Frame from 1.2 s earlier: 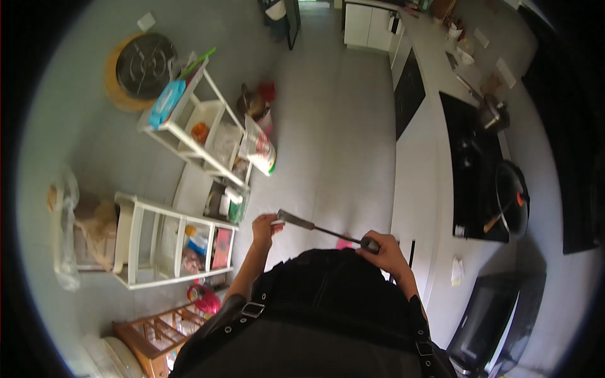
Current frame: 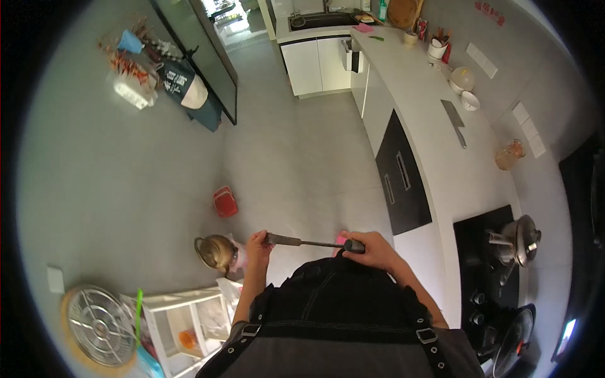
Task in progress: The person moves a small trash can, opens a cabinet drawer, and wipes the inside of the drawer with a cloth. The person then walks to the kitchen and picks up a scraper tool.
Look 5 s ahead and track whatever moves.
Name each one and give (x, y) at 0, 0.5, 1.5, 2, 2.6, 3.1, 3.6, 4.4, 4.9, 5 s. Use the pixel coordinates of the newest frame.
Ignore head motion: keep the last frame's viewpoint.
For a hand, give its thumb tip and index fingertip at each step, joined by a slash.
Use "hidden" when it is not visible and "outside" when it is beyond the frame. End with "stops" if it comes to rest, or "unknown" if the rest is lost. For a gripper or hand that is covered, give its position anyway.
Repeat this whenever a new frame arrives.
long metal scraper with black handle: (317, 244) (329, 129) (373, 30) (377, 23) (362, 24) (317, 16) (262, 23) (245, 17) (239, 10) (239, 7)
left hand: (263, 229)/(264, 230) (280, 133)/(281, 136) (342, 33)/(341, 36) (356, 38)/(355, 39) (352, 41)/(353, 41) (296, 45)/(296, 46) (230, 81)/(232, 82) (224, 45)/(226, 45) (223, 34)/(224, 35) (223, 31)/(224, 31)
right hand: (348, 253)/(352, 245) (354, 121)/(359, 119) (379, 37)/(382, 38) (382, 28)/(384, 28) (366, 26)/(367, 26) (323, 18)/(325, 18) (271, 21)/(274, 21) (250, 16)/(254, 17) (243, 9)/(245, 9) (242, 7)/(244, 7)

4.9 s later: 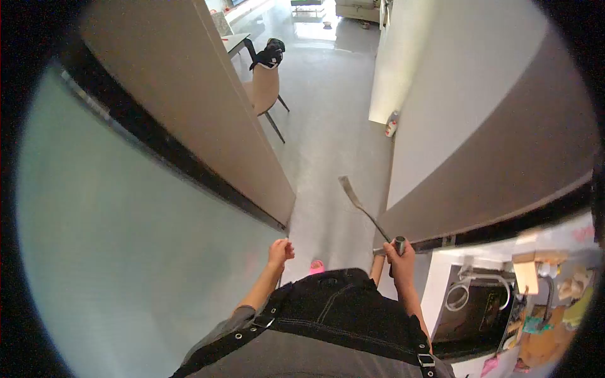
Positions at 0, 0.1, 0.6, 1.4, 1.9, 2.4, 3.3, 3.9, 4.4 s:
long metal scraper with black handle: (370, 217) (370, 186) (364, 80) (347, 41) (329, 12) (306, 6) outside outside outside
left hand: (286, 239)/(289, 244) (290, 215)/(293, 219) (308, 128)/(311, 131) (300, 49)/(302, 51) (292, 27)/(294, 28) (277, 24)/(279, 24) (264, 7)/(266, 8) (248, 5)/(249, 5) (237, 1)/(239, 2)
right hand: (385, 245)/(391, 249) (386, 212)/(390, 217) (367, 87)/(372, 90) (350, 41)/(354, 43) (328, 12)/(331, 14) (309, 4)/(311, 6) outside outside outside

